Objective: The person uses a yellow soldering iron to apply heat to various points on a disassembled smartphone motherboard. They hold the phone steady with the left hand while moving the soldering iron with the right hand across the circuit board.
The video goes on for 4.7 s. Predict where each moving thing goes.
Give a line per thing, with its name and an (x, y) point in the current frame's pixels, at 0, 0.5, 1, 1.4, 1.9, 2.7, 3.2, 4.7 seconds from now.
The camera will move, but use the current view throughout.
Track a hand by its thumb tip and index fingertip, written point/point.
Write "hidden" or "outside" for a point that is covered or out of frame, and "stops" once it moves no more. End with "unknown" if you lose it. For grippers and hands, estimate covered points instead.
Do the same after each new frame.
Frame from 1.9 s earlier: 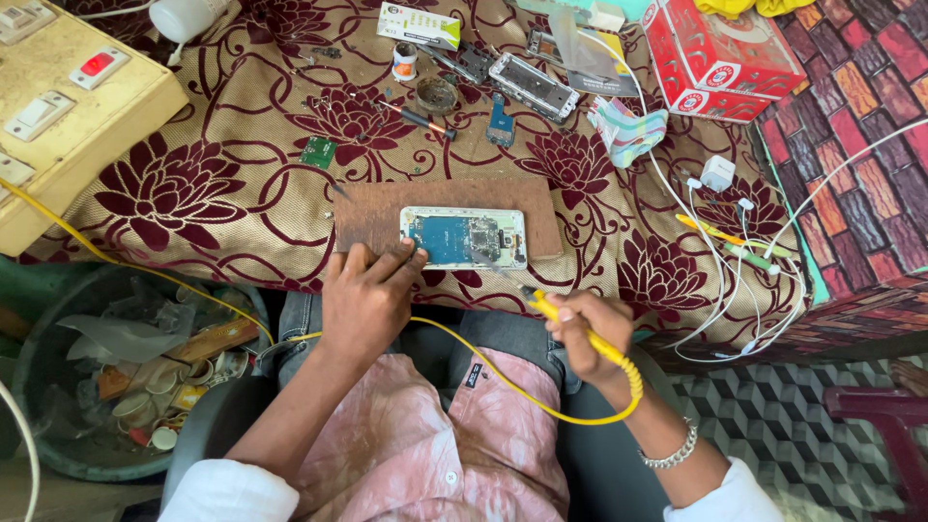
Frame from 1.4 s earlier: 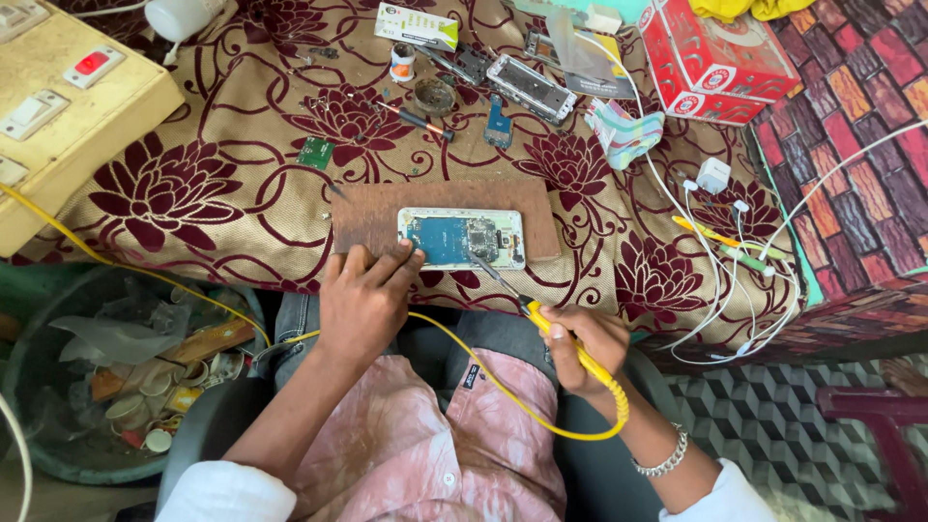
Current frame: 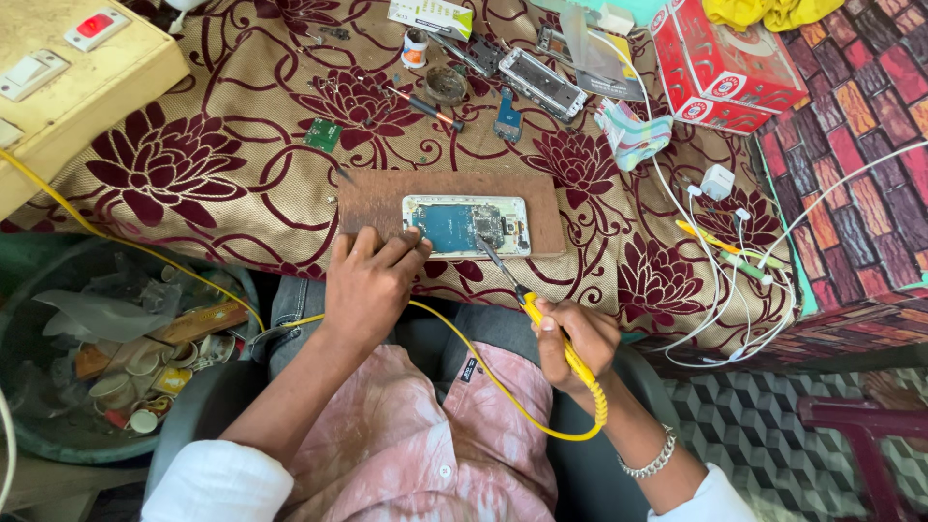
right hand: (552, 314)/(545, 308) (552, 310)/(543, 306) (558, 293)/(546, 288) (565, 289)/(552, 284) (574, 283)/(559, 283) (548, 306)/(544, 296) (573, 285)/(561, 288) (569, 281)/(567, 294)

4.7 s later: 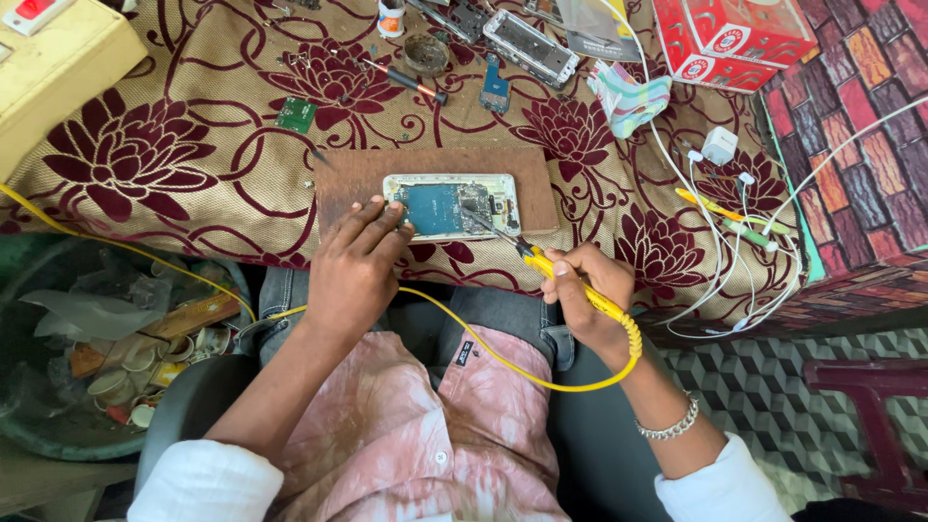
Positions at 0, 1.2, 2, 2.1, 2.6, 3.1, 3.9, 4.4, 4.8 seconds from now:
right hand: (560, 261)/(559, 274) (556, 276)/(551, 278) (593, 251)/(581, 250) (591, 246)/(576, 251) (581, 256)/(565, 267) (546, 285)/(554, 291) (507, 308)/(515, 303) (518, 291)/(521, 279) (531, 282)/(537, 261)

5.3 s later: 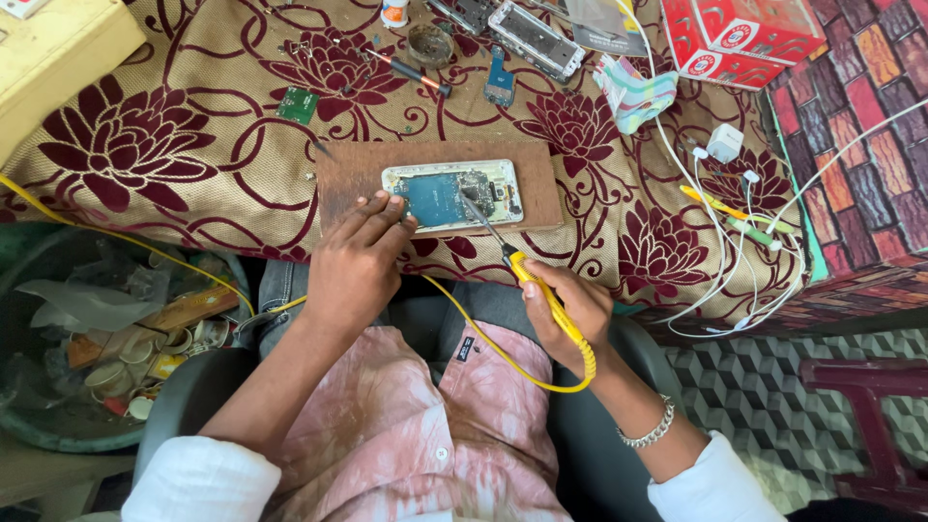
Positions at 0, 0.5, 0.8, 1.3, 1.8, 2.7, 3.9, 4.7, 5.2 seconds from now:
small white spool with orange and blue label: (394, 12) (394, 12) (394, 12) (394, 12) (394, 12) outside outside outside outside
right hand: (531, 282)/(535, 262) (530, 282)/(532, 261) (524, 285)/(529, 269) (563, 218)/(566, 191) outside outside outside (641, 44)/(603, 61) (628, 199)/(593, 212)

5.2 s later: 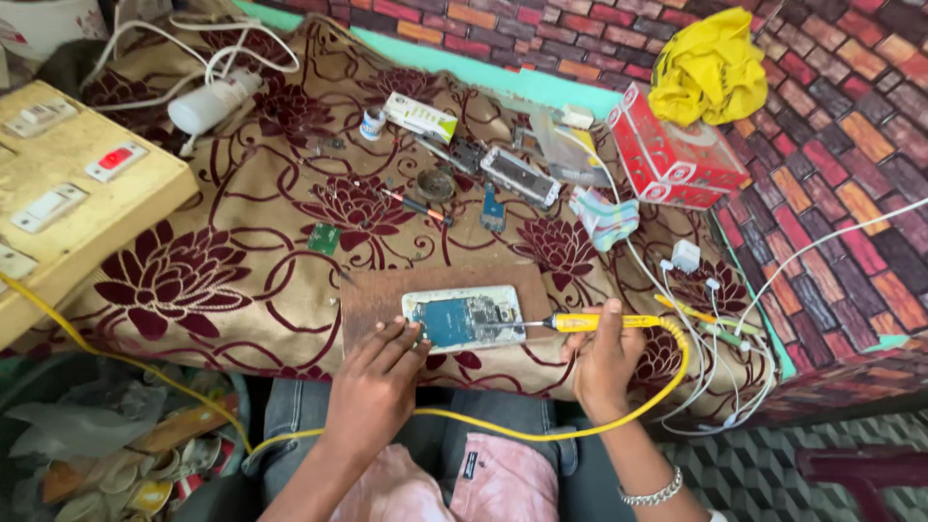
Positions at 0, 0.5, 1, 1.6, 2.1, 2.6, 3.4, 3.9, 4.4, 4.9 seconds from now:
left hand: (407, 369)/(422, 341) (412, 368)/(425, 341) (408, 368)/(424, 339) (406, 366)/(421, 339) (405, 366)/(420, 339) (408, 363)/(423, 336) (409, 361)/(421, 334) (405, 365)/(418, 334) (411, 351)/(421, 330) (418, 353)/(425, 334)
right hand: (620, 303)/(590, 314) (614, 311)/(593, 320) (607, 311)/(590, 317) (586, 322)/(579, 332) (591, 317)/(585, 331) (594, 314)/(588, 329) (591, 310)/(588, 325) (572, 323)/(575, 338) (558, 335)/(548, 322) (561, 337)/(557, 332)

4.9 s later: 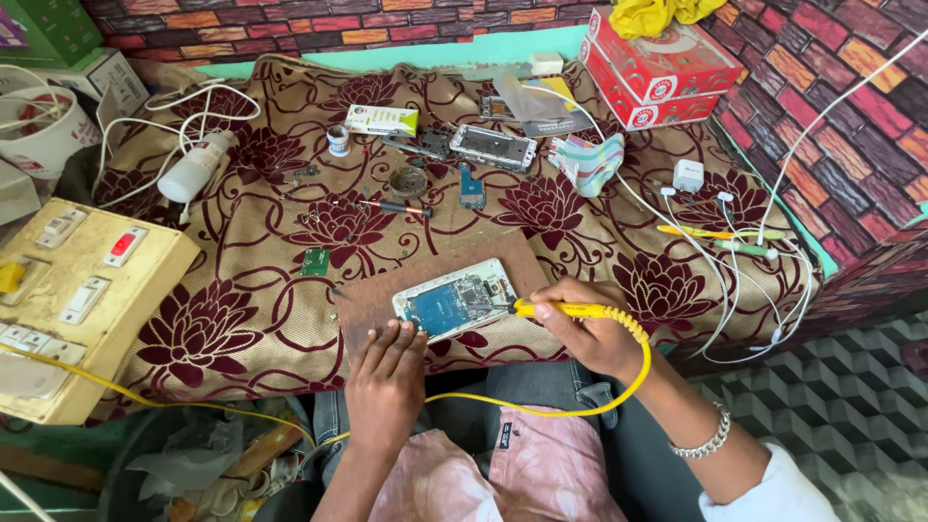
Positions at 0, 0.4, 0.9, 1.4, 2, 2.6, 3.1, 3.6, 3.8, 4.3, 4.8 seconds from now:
left hand: (416, 351)/(419, 332) (415, 351)/(419, 332) (419, 356)/(420, 333) (418, 356)/(420, 332) (418, 356)/(421, 333) (413, 364)/(418, 336) (412, 373)/(419, 344) (407, 363)/(409, 341) stops
right hand: (540, 308)/(540, 303) (544, 299)/(546, 304) (546, 289)/(545, 295) (422, 174)/(428, 173) (401, 172)/(406, 181) (403, 170)/(403, 175) (538, 153)/(525, 163) (608, 287)/(581, 288) (606, 290)/(579, 292) (581, 310)/(564, 307) (572, 318)/(560, 310)

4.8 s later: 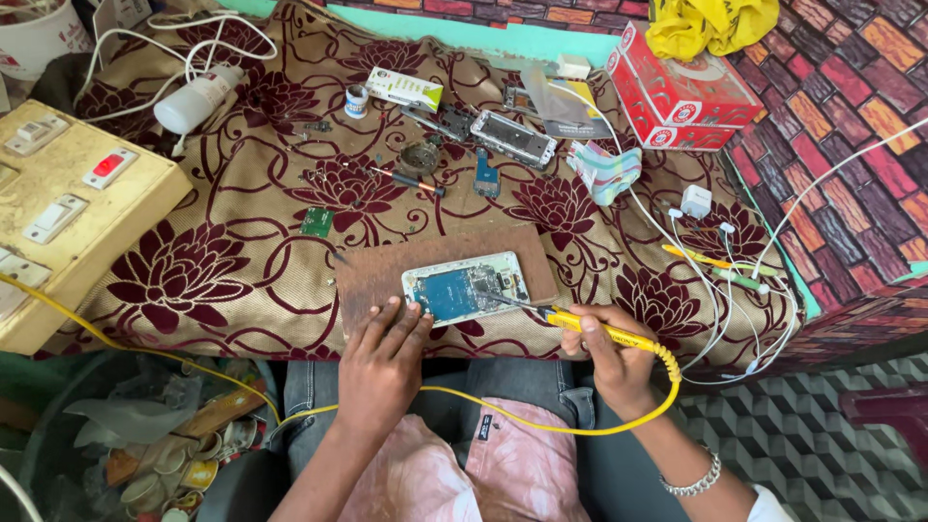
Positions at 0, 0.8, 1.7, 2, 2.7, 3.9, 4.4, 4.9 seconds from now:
right hand: (587, 321)/(573, 311) (572, 328)/(566, 314) (578, 327)/(571, 315) (566, 334)/(562, 320) (553, 344)/(551, 332) (553, 344)/(551, 327) (559, 337)/(558, 319) (556, 336)/(552, 322)

